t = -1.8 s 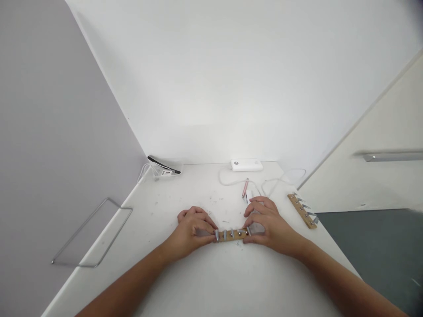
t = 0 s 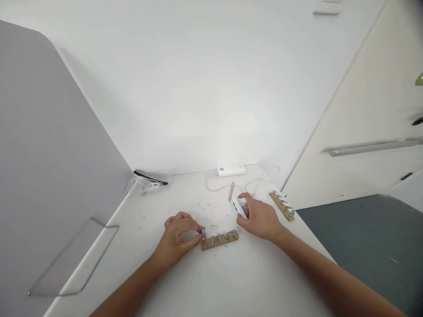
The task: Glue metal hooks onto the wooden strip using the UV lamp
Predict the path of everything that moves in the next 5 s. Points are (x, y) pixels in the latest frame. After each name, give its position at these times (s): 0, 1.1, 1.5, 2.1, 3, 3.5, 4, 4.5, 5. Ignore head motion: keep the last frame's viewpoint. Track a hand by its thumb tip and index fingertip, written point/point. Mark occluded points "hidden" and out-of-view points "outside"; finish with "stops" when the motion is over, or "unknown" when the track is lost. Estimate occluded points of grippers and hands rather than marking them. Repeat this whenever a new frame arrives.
white handheld UV lamp: (239, 209) (244, 212) (246, 214) (247, 215) (246, 215) (244, 215) (247, 223) stops
pink pen-like tool: (231, 191) (231, 191) (231, 191) (231, 191) (231, 191) (231, 191) (231, 191) (231, 191) (223, 199)
right hand: (241, 216)/(239, 200) (245, 218)/(244, 210) (247, 220)/(245, 211) (245, 220)/(246, 210) (247, 220)/(245, 213) (243, 217)/(243, 208) (247, 200)/(244, 193) (238, 197)/(229, 197) (223, 195)/(223, 199)

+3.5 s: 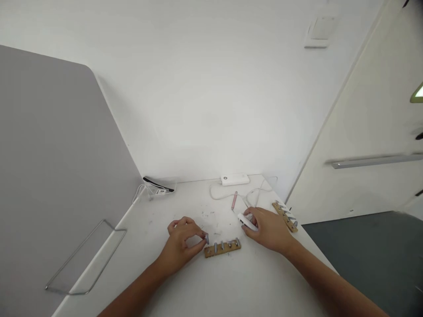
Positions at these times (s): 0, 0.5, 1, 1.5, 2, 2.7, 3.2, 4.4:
pink pen-like tool: (234, 201) (234, 201) (234, 201) (228, 207) (227, 191) (220, 220) (229, 240) (225, 213)
right hand: (246, 226)/(247, 217) (250, 209)/(248, 202) (241, 205)/(232, 205) (228, 203)/(227, 206) (223, 196)/(220, 196) (212, 224)/(209, 223) (218, 237)/(220, 245) (218, 212)/(223, 216)

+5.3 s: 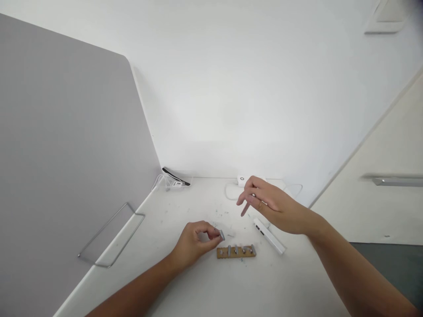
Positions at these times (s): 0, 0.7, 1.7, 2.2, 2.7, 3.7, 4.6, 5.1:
small metal peg with gray tip: (221, 235) (220, 233) (218, 229) (217, 225) (218, 229) stops
pink pen-like tool: (249, 204) (252, 213) (284, 221) (289, 220) (247, 203) (230, 226) (223, 221) (226, 235)
left hand: (221, 238)/(217, 242) (220, 236)/(217, 240) (217, 232)/(213, 237) (216, 228)/(214, 230) (217, 232)/(214, 236) stops
right hand: (248, 197)/(240, 206) (256, 217)/(258, 218) (277, 218)/(270, 231) (283, 216)/(269, 224) (244, 193)/(240, 202) (220, 219)/(224, 234) (219, 218)/(218, 226) (220, 229)/(222, 241)

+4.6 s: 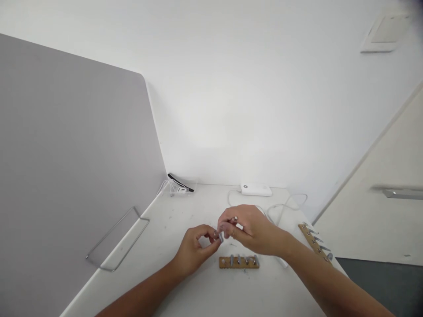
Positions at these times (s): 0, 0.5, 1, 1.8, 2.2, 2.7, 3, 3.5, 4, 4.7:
pink pen-like tool: (226, 228) (229, 242) (236, 228) (233, 242) (230, 215) (228, 224) (233, 229) (229, 219) (229, 238) (227, 240)
right hand: (223, 224)/(222, 233) (223, 236)/(225, 248) (228, 223)/(233, 237) (223, 235)/(233, 247) (226, 214)/(226, 221) (224, 220)/(223, 228) (227, 228)/(231, 238) (229, 219)/(227, 223) (226, 230)/(226, 242) (225, 234)/(226, 247)

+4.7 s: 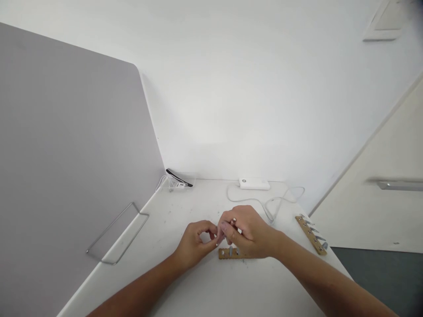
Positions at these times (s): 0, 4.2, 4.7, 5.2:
left hand: (220, 237)/(216, 243) (220, 232)/(217, 237) stops

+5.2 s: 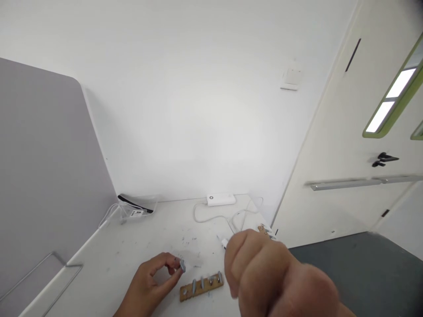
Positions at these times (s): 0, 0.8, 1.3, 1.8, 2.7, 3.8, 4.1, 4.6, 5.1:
small metal peg with gray tip: (182, 265) (183, 268) (184, 274) (181, 269) (178, 255) (182, 271) (182, 271) (186, 275) (187, 275)
pink pen-like tool: hidden (218, 276) (193, 246) (212, 229) (206, 239) (186, 244) (199, 254) (193, 241) (191, 253)
left hand: (182, 267)/(179, 273) (181, 272)/(178, 278) (179, 272)/(176, 279) (178, 268)/(174, 275) (176, 258)/(173, 266) (180, 271)/(179, 279) (180, 271)/(178, 280) (182, 276)/(180, 283) (182, 277)/(178, 285)

